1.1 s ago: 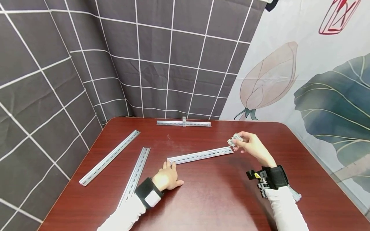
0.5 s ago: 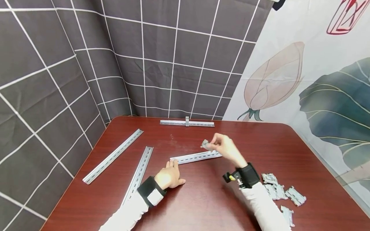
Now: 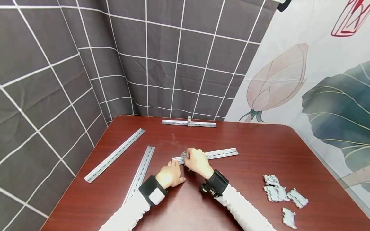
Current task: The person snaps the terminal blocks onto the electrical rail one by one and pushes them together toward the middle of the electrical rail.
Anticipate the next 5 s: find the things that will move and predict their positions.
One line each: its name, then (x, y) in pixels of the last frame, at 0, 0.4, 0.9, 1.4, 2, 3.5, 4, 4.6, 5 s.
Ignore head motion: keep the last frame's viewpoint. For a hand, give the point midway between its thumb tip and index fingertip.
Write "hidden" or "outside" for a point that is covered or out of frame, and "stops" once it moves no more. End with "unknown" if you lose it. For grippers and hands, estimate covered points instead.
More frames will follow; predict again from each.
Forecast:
gray terminal block: (269, 180) (269, 180) (269, 180) (269, 180) (269, 180) hidden (266, 173) (235, 150) (216, 148)
right hand: (190, 160) (186, 161) (186, 161) (184, 162) (181, 162) (269, 180) (269, 170) (238, 151) (218, 149)

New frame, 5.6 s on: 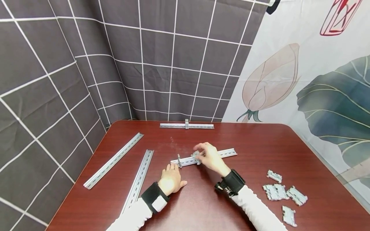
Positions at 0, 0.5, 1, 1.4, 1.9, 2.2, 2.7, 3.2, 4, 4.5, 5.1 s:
gray terminal block: (197, 157) (189, 158) (188, 157) (188, 156) (187, 156) (187, 156) (189, 159) stops
gray terminal block: (269, 192) (269, 192) (269, 192) (269, 192) (269, 192) (269, 192) (269, 192) (269, 192) (265, 188) (260, 173) (227, 145)
gray terminal block: (275, 192) (275, 192) (275, 192) (275, 192) (275, 192) (275, 192) hidden hidden hidden (264, 186) hidden
right hand: (197, 155) (193, 161) (193, 160) (191, 160) (191, 161) (192, 160) (228, 162) unknown

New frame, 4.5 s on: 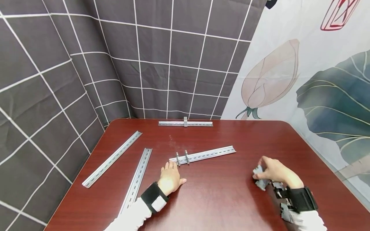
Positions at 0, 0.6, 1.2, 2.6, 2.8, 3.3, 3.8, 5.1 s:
gray terminal block: (258, 171) (225, 143) (214, 146) (196, 152) (196, 153) (200, 155) stops
right hand: (259, 174) (229, 146) (215, 146) (203, 158) (203, 159) (206, 164) (251, 171) (198, 156)

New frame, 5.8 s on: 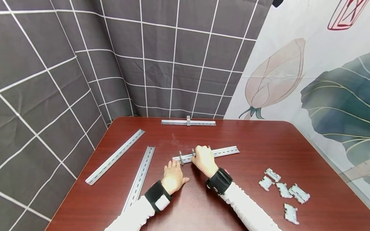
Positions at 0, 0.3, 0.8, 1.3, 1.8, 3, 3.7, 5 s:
slotted metal rail: (216, 153) (216, 153) (216, 153) (216, 153) (216, 153) (216, 153) (216, 153) (196, 145)
gray terminal block: (181, 158) (181, 158) (181, 158) (181, 158) (181, 156) (203, 151) (205, 151) (193, 144)
gray terminal block: (194, 153) (199, 152) (206, 151) (206, 151) (207, 152) (207, 152) (207, 152) (195, 144)
gray terminal block: (208, 153) (208, 153) (208, 153) (208, 153) (208, 153) (208, 153) (208, 153) (200, 141)
left hand: (185, 172) (185, 172) (185, 172) (185, 172) (186, 173) (185, 172) (185, 172) (183, 161)
right hand: (199, 159) (205, 157) (211, 156) (195, 157) (184, 163) (210, 157) (213, 158) (218, 151)

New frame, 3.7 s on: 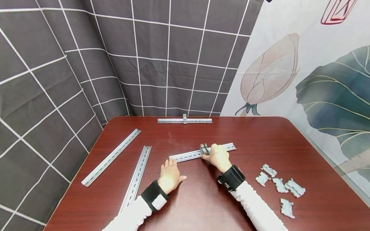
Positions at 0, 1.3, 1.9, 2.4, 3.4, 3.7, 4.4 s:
slotted metal rail: (200, 153) (193, 140) (189, 130) (189, 126) stops
gray terminal block: (202, 150) (189, 142) (183, 130) (183, 127) stops
gray terminal block: (205, 149) (191, 142) (184, 130) (184, 127) stops
gray terminal block: (207, 148) (193, 142) (186, 130) (186, 127) stops
left hand: (182, 170) (179, 160) (171, 143) (171, 138) stops
right hand: (209, 156) (215, 148) (206, 139) (206, 135) (207, 133) (203, 134) (189, 132)

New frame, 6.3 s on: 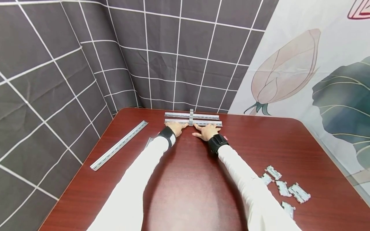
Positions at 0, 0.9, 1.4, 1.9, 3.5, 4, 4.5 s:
slotted metal rail: hidden (138, 174) (138, 171) (160, 158) (199, 160) stops
right hand: (194, 128) (191, 137) (146, 157) (175, 153) (221, 168) (263, 182) (265, 184)

